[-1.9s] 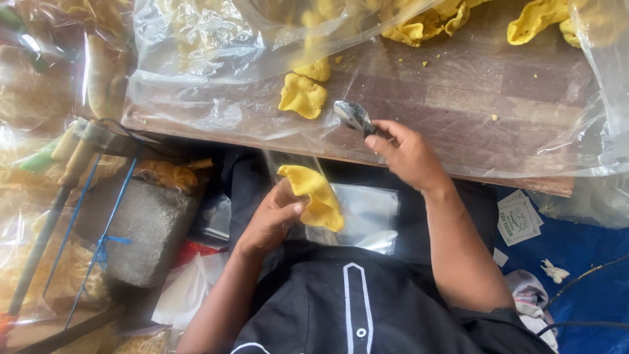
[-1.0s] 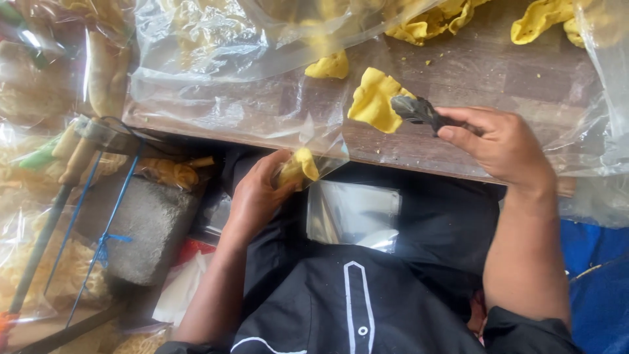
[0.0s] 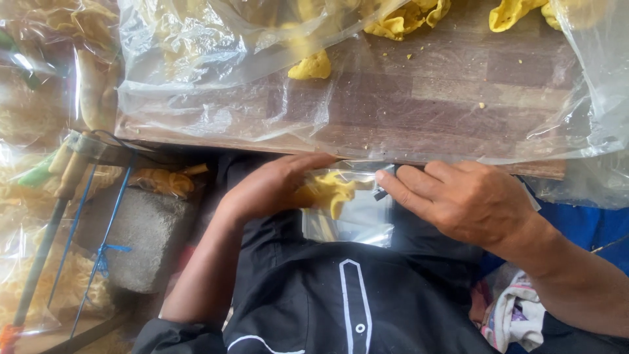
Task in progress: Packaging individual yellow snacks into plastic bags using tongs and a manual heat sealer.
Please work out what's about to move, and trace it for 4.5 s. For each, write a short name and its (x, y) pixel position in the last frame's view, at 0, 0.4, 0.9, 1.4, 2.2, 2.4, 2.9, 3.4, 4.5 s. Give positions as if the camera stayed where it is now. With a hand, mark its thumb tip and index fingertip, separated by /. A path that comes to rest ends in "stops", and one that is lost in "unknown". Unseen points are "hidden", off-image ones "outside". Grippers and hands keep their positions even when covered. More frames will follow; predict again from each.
metal tongs: (381, 183) (446, 131) (436, 112) (410, 109) (403, 120) (409, 134) (402, 156) (394, 160) (459, 107)
small clear plastic bag: (339, 187) (346, 179) (354, 150) (349, 159) (352, 171) (349, 173) (346, 177) (352, 207) (347, 168)
yellow cracker: (313, 193) (341, 187) (354, 168) (347, 171) (353, 178) (347, 176) (348, 184) (358, 220) (351, 174)
squarish yellow cracker: (337, 190) (379, 145) (405, 101) (393, 99) (369, 111) (372, 124) (359, 168) (354, 178) (346, 151)
left hand: (315, 207)/(332, 160) (329, 198)/(340, 163) (345, 174)/(345, 144) (346, 187)/(337, 148) (340, 192)/(339, 146) (333, 190)/(329, 144) (340, 194)/(344, 152) (345, 202)/(357, 166) (324, 154)/(327, 136)
right hand: (412, 176)/(383, 172) (463, 160)/(457, 112) (451, 133)/(449, 101) (429, 121)/(428, 113) (419, 139)/(420, 115) (422, 156)/(422, 119) (430, 179)/(420, 147) (414, 181)/(402, 150) (358, 147)/(363, 149)

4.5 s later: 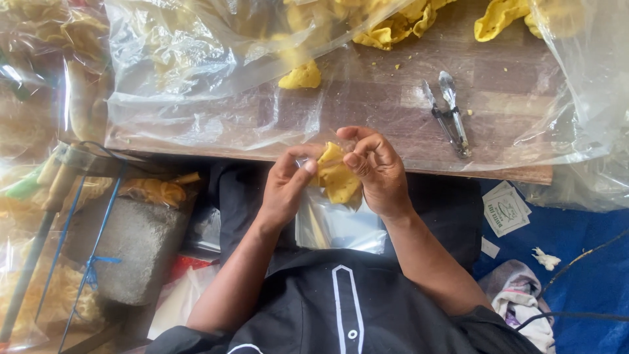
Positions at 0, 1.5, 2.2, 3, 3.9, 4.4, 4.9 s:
small clear plastic bag: (336, 177) (313, 175) (294, 180) (154, 211) (102, 263) stops
yellow cracker: (340, 183) (318, 181) (301, 188) (162, 214) (122, 261) (117, 261) (116, 262)
squarish yellow cracker: (333, 161) (313, 162) (296, 167) (153, 203) (99, 258) (92, 259) (93, 260)
left hand: (314, 163)/(316, 145) (269, 161)/(268, 139) (246, 162)/(250, 158) (110, 228)/(105, 232) (57, 307)/(49, 313) (46, 308)/(41, 320) (47, 308)/(45, 319)
right hand: (346, 156)/(351, 158) (343, 138)/(331, 134) (329, 130)/(318, 130) (168, 162)/(160, 159) (84, 217)/(99, 202) (75, 218)/(93, 205) (75, 218)/(96, 206)

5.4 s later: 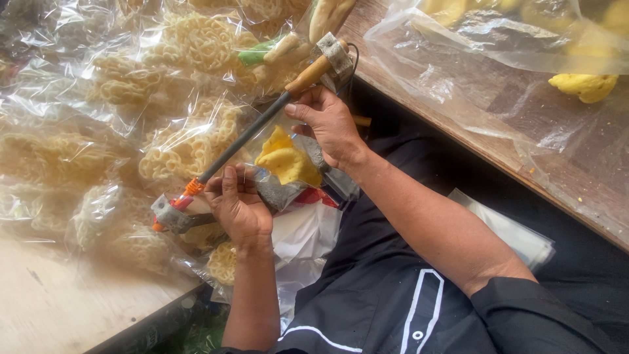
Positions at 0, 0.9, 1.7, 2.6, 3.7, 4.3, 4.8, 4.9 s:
metal tongs: outside outside outside outside (599, 97) outside outside outside
small clear plastic bag: (280, 155) (475, 224) hidden hidden hidden hidden hidden hidden
yellow cracker: (293, 164) (475, 228) hidden hidden hidden hidden hidden hidden
small clear plastic bag: hidden hidden hidden (486, 243) (495, 245) (510, 245) (551, 195) (553, 195)
long curved yellow cracker: (584, 86) (584, 86) (584, 86) (584, 86) (591, 40) outside outside outside
left hand: (226, 170)/(220, 179) (480, 202)/(481, 196) (449, 161)/(454, 153) (504, 236)/(512, 219) (508, 234)/(507, 231) (525, 244)/(516, 237) (566, 163)/(561, 163) (573, 160)/(563, 168)
right hand: (287, 107)/(302, 104) (479, 202)/(478, 186) outside (610, 170)/outside (577, 113)/(615, 84) outside outside outside

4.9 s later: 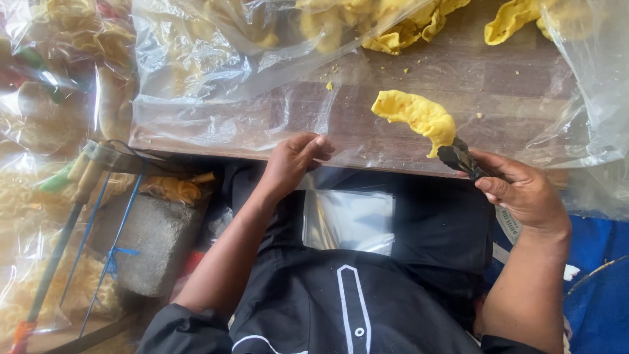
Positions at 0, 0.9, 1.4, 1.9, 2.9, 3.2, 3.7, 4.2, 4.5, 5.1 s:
metal tongs: (464, 160) (445, 178) (435, 184) (433, 180) (417, 189) (414, 182) (413, 180) (398, 182) (417, 168) (384, 175)
small clear plastic bag: (324, 172) (337, 159) (334, 164) (337, 170) (352, 191) (348, 189) (350, 181) (359, 180) (336, 193) (337, 212)
long curved yellow cracker: (418, 115) (387, 148) (373, 164) (379, 160) (367, 181) (362, 176) (359, 173) (356, 174) (334, 181) (332, 195)
left hand: (324, 140)/(329, 148) (333, 151)/(326, 145) (331, 158)/(326, 153) (326, 167)/(324, 156) (343, 193)/(353, 165) (342, 194)/(351, 165) (351, 202)/(348, 163) (362, 207)/(362, 170) (326, 175)/(335, 156) (328, 177)/(341, 167)
right hand: (479, 181)/(471, 151) (464, 200)/(453, 171) (458, 208)/(442, 178) (461, 191)/(439, 172) (448, 195)/(424, 181) (446, 190)/(423, 176) (445, 185)/(431, 197) (424, 186)/(414, 207) (451, 173)/(429, 186) (415, 187)/(397, 170)

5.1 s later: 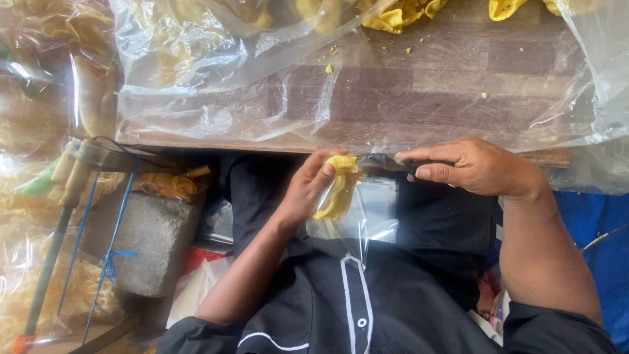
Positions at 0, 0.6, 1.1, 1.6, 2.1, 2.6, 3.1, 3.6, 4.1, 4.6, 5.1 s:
metal tongs: (393, 164) (355, 167) (369, 166) (381, 169) (378, 182) (410, 164) (405, 179) (423, 107) (447, 25) (466, 41) (481, 98)
small clear plastic bag: (344, 205) (338, 229) (366, 246) (359, 243) (322, 257) (368, 222) (361, 219) (346, 219) (306, 172) (311, 163) (339, 141)
long curved yellow cracker: (338, 187) (345, 209) (363, 222) (355, 219) (333, 251) (377, 210) (365, 212) (348, 212) (305, 171) (311, 155) (333, 136)
small yellow cracker: hidden hidden hidden hidden hidden hidden hidden hidden outside (458, 9) (445, 73)
left hand: (333, 169)/(345, 157) (343, 169)/(350, 166) (346, 188)/(353, 189) (346, 185)/(348, 190) (330, 177)/(340, 192) (342, 238)/(366, 195) (350, 249)/(368, 201) (342, 240)/(356, 201) (310, 210)/(300, 154) (322, 197)/(298, 137) (332, 172)/(317, 115)
right hand: (423, 175)/(403, 158) (364, 191)/(362, 153) (374, 187)/(369, 161) (377, 197)/(370, 169) (366, 211)/(357, 185) (406, 181)/(407, 166) (397, 187)/(400, 167) (408, 133)/(413, 112) (449, 46)/(469, 24) (478, 56)/(481, 43) (514, 125)/(507, 91)

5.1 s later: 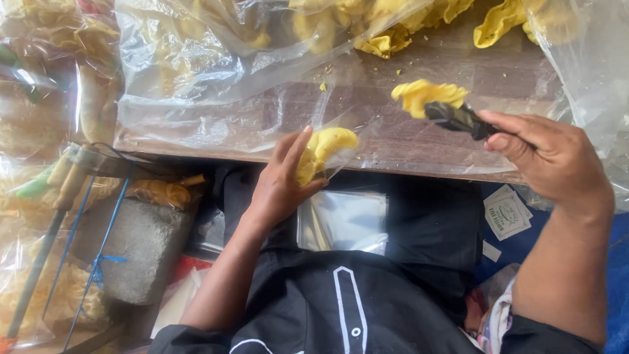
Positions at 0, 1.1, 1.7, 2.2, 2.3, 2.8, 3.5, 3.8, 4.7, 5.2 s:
metal tongs: (462, 120) (434, 120) (432, 111) (432, 111) (432, 111) (432, 111) (432, 111) (432, 111) (432, 111) hidden
small clear plastic bag: (329, 155) (330, 178) (310, 182) (303, 192) (301, 193) (298, 196) (290, 190) (293, 193) (171, 219) (113, 257)
long curved yellow cracker: (324, 150) (327, 190) (315, 190) (307, 196) (306, 196) (302, 198) (297, 188) (303, 195) (182, 215) (122, 244)
small yellow cracker: (428, 96) (323, 156) (302, 156) (293, 175) (290, 174) (283, 178) (273, 173) (279, 178) (155, 222) (102, 259)
left hand: (322, 184)/(309, 130) (327, 187)/(329, 155) (300, 172)/(298, 144) (283, 159)/(282, 157) (279, 160)/(277, 163) (278, 165)/(270, 169) (244, 162)/(261, 155) (248, 168)/(271, 160) (125, 231)/(115, 235) (90, 283)/(83, 284)
right hand: (491, 146)/(485, 115) (459, 141)/(443, 112) (328, 154)/(323, 157) (314, 158)/(307, 153) (314, 155)/(308, 153) (309, 145)/(300, 148) (320, 138)/(318, 140) (325, 132)/(319, 144) (177, 173)/(181, 165) (126, 219)/(120, 217)

